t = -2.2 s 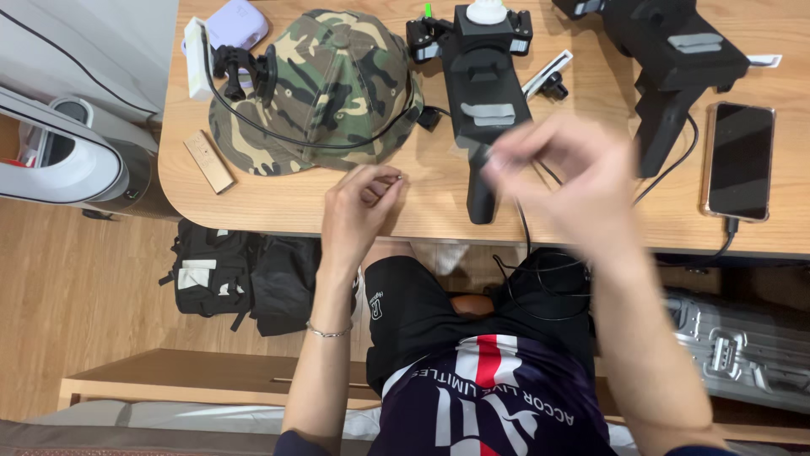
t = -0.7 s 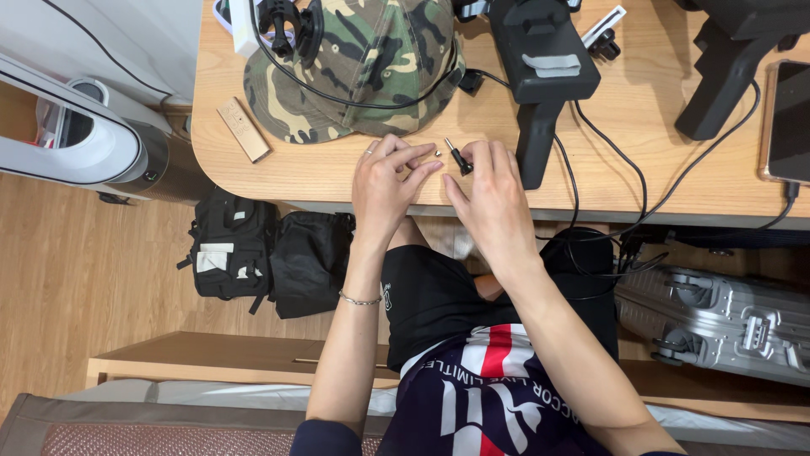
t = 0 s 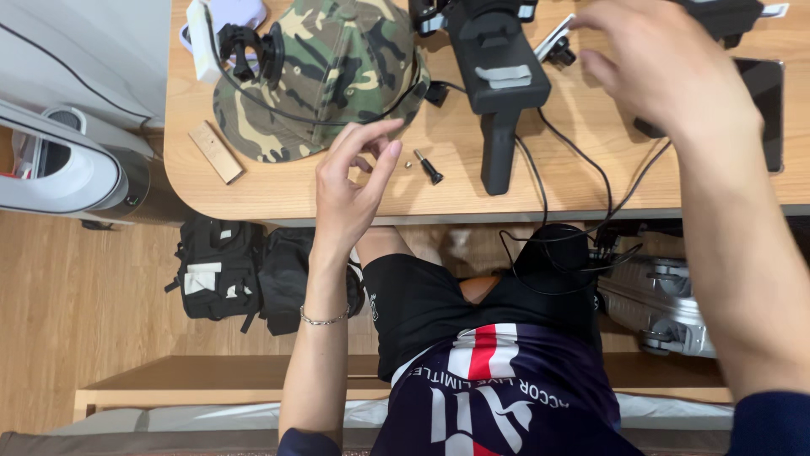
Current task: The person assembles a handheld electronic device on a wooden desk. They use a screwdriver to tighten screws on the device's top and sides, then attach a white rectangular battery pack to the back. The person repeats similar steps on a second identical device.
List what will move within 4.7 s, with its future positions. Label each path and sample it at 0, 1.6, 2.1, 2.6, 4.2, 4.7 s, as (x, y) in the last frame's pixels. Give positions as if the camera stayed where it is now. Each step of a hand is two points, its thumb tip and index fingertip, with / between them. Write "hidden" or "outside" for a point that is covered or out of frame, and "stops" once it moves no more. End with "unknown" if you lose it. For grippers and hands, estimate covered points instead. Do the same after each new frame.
white rectangular camera module with black mount and cable: (554, 38) hidden outside outside hidden hidden
left hand: (397, 146)/(397, 123) outside outside outside unknown

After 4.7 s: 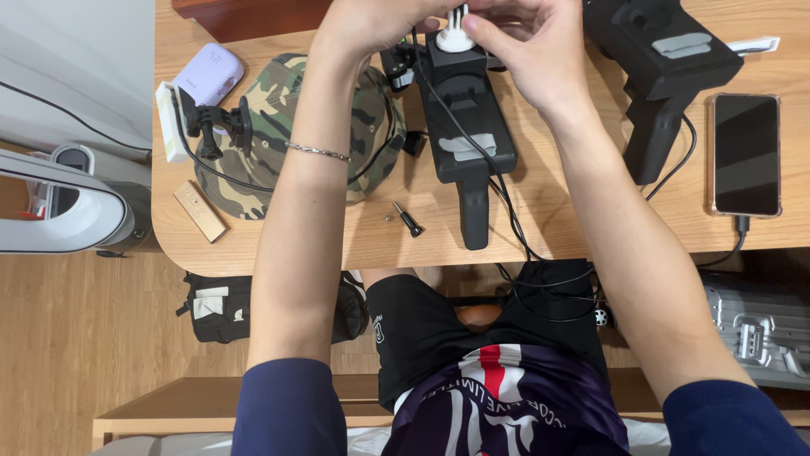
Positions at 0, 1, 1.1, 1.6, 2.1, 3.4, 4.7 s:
black thumbscrew with metal shaft: (408, 219) (408, 219) (408, 219) (408, 219) (408, 219) (454, 239) (506, 25)
small metal nut: (387, 218) (387, 218) (387, 218) (387, 218) (387, 218) (388, 214) (427, 36)
left hand: outside/(445, 3) (454, 12)/(444, 19) (456, 19)/(443, 17) (455, 14)/(446, 16) (421, 34)/outside (390, 220)/(381, 214) (425, 41)/(419, 36)

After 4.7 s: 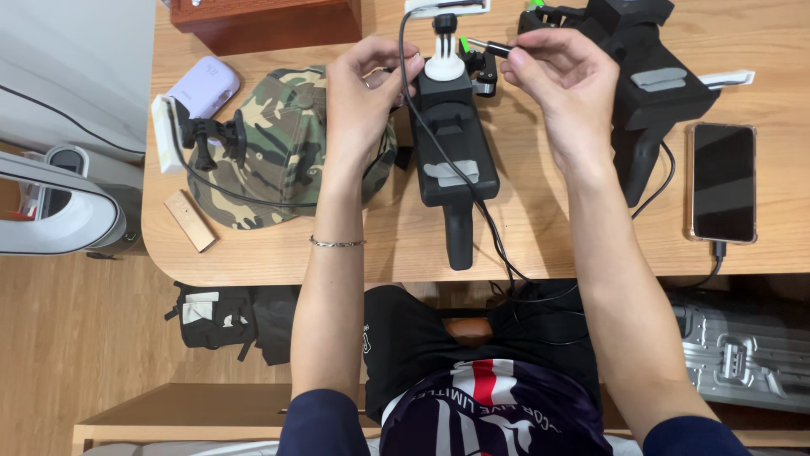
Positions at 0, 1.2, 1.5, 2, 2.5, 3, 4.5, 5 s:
black thumbscrew with metal shaft: (494, 48) (479, 48) (480, 46) (482, 43) (482, 41) (482, 42) (509, 24) hidden
left hand: (417, 60)/(412, 55) (428, 56)/(428, 45) (431, 53)/(431, 46) (430, 55)/(427, 46) (431, 58)/(430, 41) (430, 59)/(431, 42) (428, 55)/(419, 40) (428, 57)/(420, 39)
right hand: (516, 56)/(521, 40) (501, 54)/(506, 32) (499, 52)/(504, 30) (500, 51)/(504, 23) (501, 49)/(505, 23) (501, 46)/(506, 22) (548, 14)/(532, 10) (447, 46)/(489, 11)

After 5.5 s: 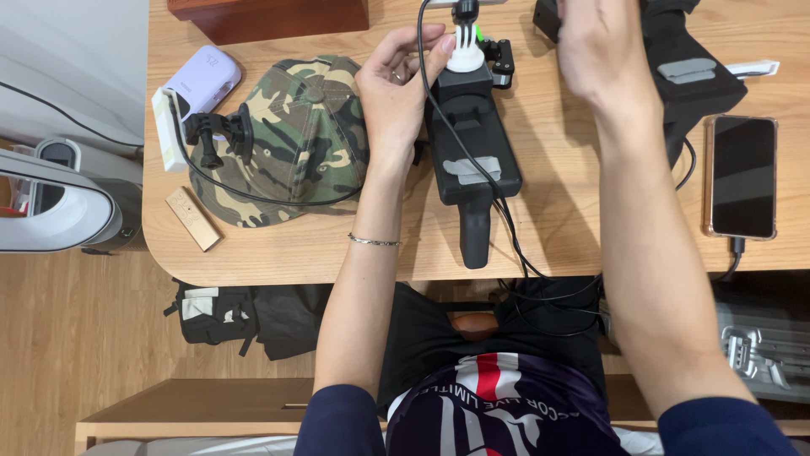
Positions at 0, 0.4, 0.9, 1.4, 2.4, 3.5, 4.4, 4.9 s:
black thumbscrew with metal shaft: hidden hidden hidden (541, 33) (503, 33) stops
right hand: outside/(552, 8) (522, 1)/(531, 22) (503, 9)/(516, 11) (562, 11)/(551, 13) (525, 26)/(532, 18) (528, 10)/(518, 14) (527, 12)/(518, 22) (520, 20)/(512, 15)

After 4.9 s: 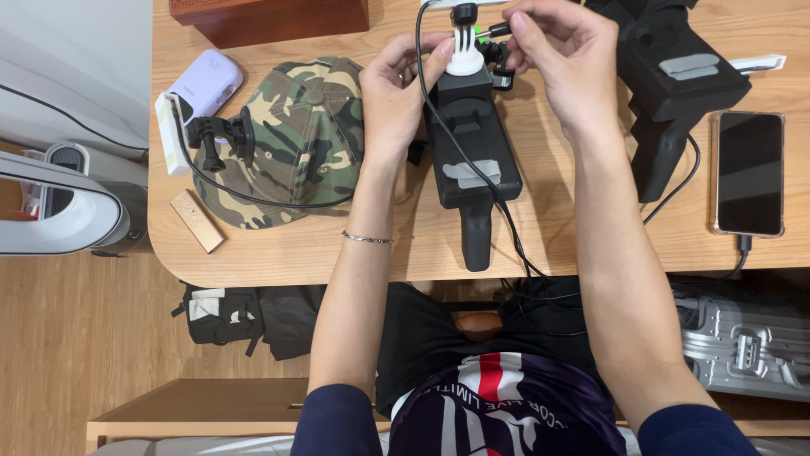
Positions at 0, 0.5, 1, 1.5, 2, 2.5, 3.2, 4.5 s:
black thumbscrew with metal shaft: (499, 29) (500, 33) (506, 30) (515, 24) (565, 23) (564, 40) (560, 55) (534, 119)
small metal nut: hidden hidden hidden (447, 35) (436, 108) (427, 171) hidden hidden
left hand: (447, 49)/(449, 38) (446, 49)/(447, 36) (445, 49)/(445, 30) (444, 47)/(444, 32) (427, 63)/(424, 54) (419, 179)/(418, 172) (425, 207)/(419, 187) (503, 219)/(420, 121)
right hand: (514, 20)/(507, 15) (520, 19)/(509, 31) (528, 16)/(514, 23) (543, 11)/(528, 18) outside/(563, 32) (590, 9)/(569, 29) (582, 24)/(561, 57) (552, 135)/(548, 127)

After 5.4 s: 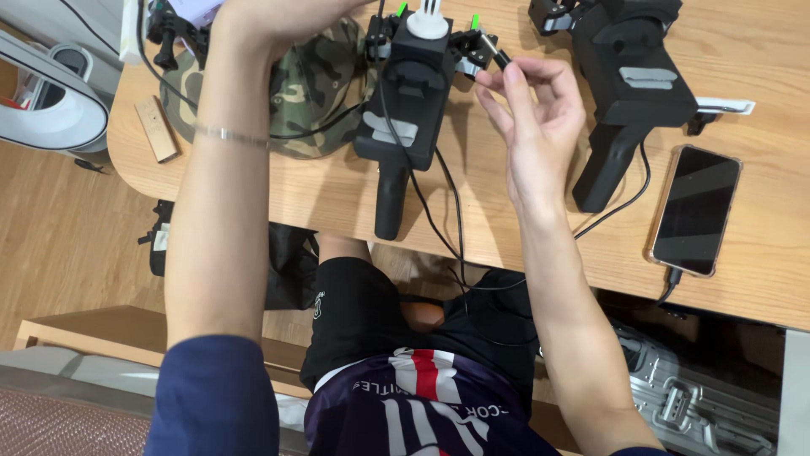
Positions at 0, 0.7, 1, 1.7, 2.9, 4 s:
black thumbscrew with metal shaft: (497, 53) (469, 23) (472, 25) (473, 25) (470, 21) (468, 15)
left hand: outside/(379, 2) outside outside/(420, 4) (432, 2)/(423, 4) (423, 2)/(422, 2) (368, 32)/outside
right hand: (513, 71)/(514, 67) (480, 39)/(491, 31) (482, 39)/(491, 34) (480, 38)/(488, 31) (475, 31)/(479, 16) (487, 19)/(490, 13)

